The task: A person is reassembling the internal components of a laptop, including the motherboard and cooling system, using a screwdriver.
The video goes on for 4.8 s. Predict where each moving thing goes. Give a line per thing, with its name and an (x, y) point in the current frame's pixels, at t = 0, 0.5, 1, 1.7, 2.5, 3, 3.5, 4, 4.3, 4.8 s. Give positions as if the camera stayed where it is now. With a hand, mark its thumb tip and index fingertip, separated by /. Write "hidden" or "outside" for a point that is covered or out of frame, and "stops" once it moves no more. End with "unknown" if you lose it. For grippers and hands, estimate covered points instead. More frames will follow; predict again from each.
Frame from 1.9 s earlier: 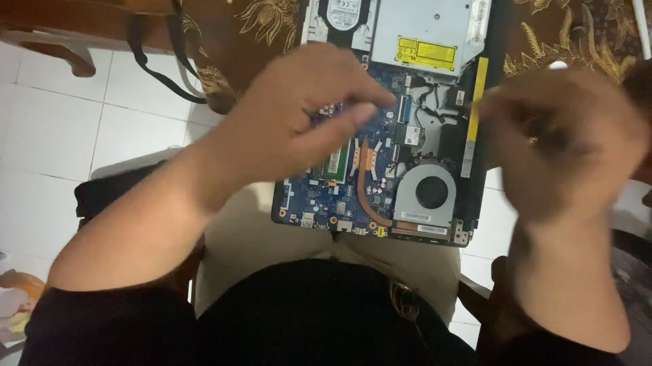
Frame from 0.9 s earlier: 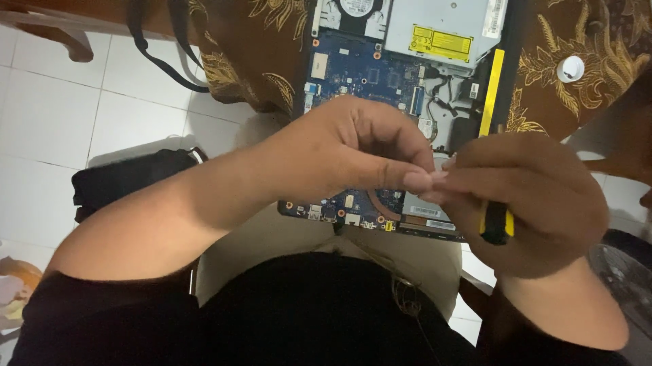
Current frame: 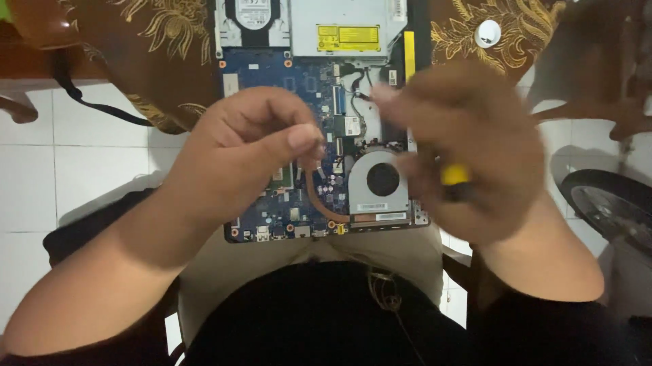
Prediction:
yellow and black screwdriver: (454, 173) (575, 63) (515, 101) (508, 99) (501, 106) (501, 101) (508, 98) (507, 101) (503, 107) (508, 96)
tiny screw: hidden hidden hidden (310, 100) (313, 117) (316, 105) (321, 104) (319, 108) (321, 118) (326, 108)
left hand: (313, 132)/(316, 148) (268, 91)/(281, 103) (275, 104)/(286, 98) (298, 119)/(285, 89) (305, 113)/(286, 64) (301, 109)/(283, 60) (292, 103)/(288, 53) (302, 115)/(283, 63) (308, 116)/(285, 59) (302, 113)/(278, 67)
right hand: (404, 152)/(383, 104) (638, 71)/(575, 75) (549, 102)/(605, 44) (505, 107)/(588, 51) (533, 104)/(539, 80) (528, 95)/(587, 74) (533, 98)/(500, 92) (545, 107)/(558, 73) (538, 103)/(583, 77) (534, 89)/(629, 57)

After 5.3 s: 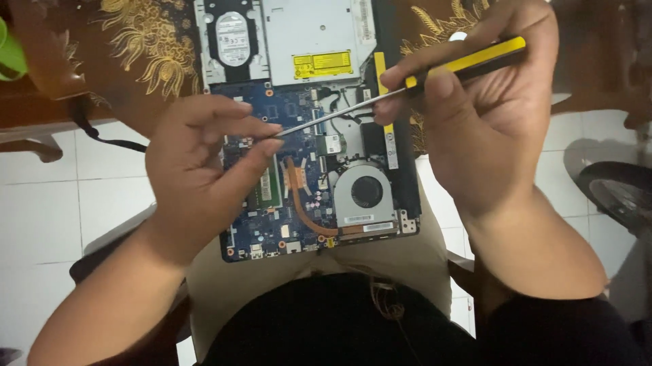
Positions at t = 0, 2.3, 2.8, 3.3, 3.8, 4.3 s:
yellow and black screwdriver: (413, 84) (531, 189) (521, 192) (495, 193) (473, 211) (470, 204)
tiny screw: (276, 135) (421, 200) (417, 202) (406, 204) (389, 209) (395, 212)
right hand: (434, 71)/(475, 44) (536, 195)/(508, 180) (519, 198)/(505, 188) (470, 186)/(491, 191) (489, 215)/(526, 171) (481, 183)/(518, 170)

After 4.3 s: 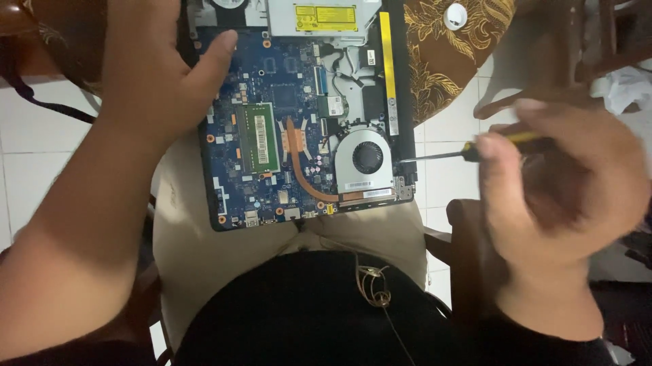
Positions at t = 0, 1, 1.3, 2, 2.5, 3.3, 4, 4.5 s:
yellow and black screwdriver: (475, 150) (472, 152) (472, 144) (470, 149) (470, 143) (477, 143) (495, 151) (482, 138)
right hand: (488, 129)/(524, 114) (485, 124)/(487, 115) (482, 132)/(492, 87) (476, 114)/(479, 126) (488, 131)/(484, 93) (509, 131)/(495, 83) (468, 126)/(483, 128) (465, 118)/(493, 95)

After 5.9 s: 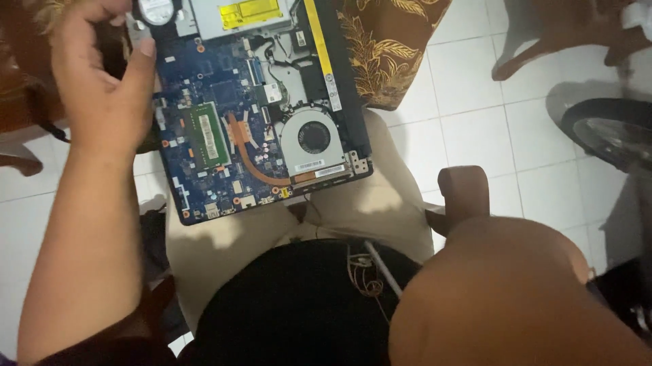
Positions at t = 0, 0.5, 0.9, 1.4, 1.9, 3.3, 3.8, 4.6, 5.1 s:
open laptop with exposed motherboard: (240, 66) (240, 66) (250, 82) (235, 93) (211, 124) (236, 79) stops
yellow and black screwdriver: (387, 274) hidden hidden hidden hidden (534, 122) (538, 124) hidden hidden
left hand: (144, 45)/(124, 13) (159, 197)/(170, 184) (201, 220)/(197, 178) (210, 221)/(238, 197) (176, 240)/(170, 200) (87, 70)/(89, 47) (92, 58)/(61, 39) (96, 63)/(27, 29) (62, 61)/(36, 29)
right hand: outside/(572, 354) (369, 67)/(368, 19) (338, 99)/(350, 62) (322, 131)/(346, 132) (346, 69)/(357, 66) (380, 133)/(396, 111) (376, 140)/(400, 119) (397, 1)/outside (406, 5)/outside

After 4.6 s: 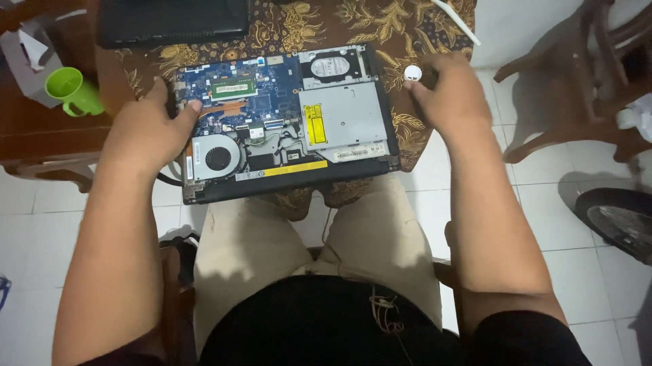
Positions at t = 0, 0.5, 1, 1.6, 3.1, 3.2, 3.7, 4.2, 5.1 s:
yellow and black screwdriver: hidden hidden hidden (485, 129) (448, 10) (458, 9) hidden hidden (405, 174)
left hand: (194, 100)/(155, 76) (172, 97)/(160, 77) (141, 94)/(163, 85) (133, 93)/(162, 86) (141, 104)/(156, 87) (139, 103)/(156, 87) (140, 103)/(157, 87) (133, 102)/(153, 84) (332, 229)/(341, 224)
right hand: (408, 82)/(422, 59) (415, 85)/(419, 67) (412, 84)/(409, 75) (411, 83)/(408, 82) outside outside/(370, 6) (310, 18)/(314, 15) (313, 14)/(318, 11) (349, 239)/(348, 231)

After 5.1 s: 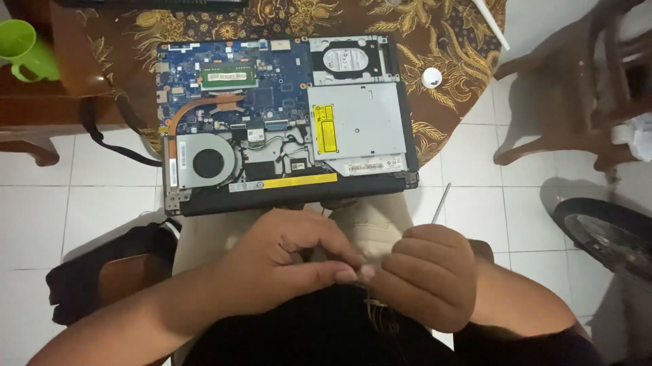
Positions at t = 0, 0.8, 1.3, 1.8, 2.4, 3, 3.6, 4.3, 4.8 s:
yellow and black screwdriver: (438, 211) (428, 205) (475, 270) (517, 169) (492, 183) (468, 196) (461, 169) (529, 157) (491, 161)
tiny screw: hidden hidden hidden hidden hidden (325, 180) (329, 183) (391, 164) (394, 162)
left hand: (353, 275)/(363, 268) (347, 256)/(349, 256) (329, 209)/(337, 219) (342, 221)/(351, 221) (311, 177)/(324, 184) (315, 177)/(324, 182) (326, 191)/(328, 187) (343, 208)/(338, 180) (332, 188)/(335, 181)
right hand: (367, 279)/(368, 271) (362, 266)/(363, 261) (477, 260)/(528, 245) (554, 227)/(559, 217) (509, 191)/(498, 175) (544, 199)/(530, 187) (487, 167)/(512, 155) (554, 160)/(530, 151) (502, 168)/(538, 134)

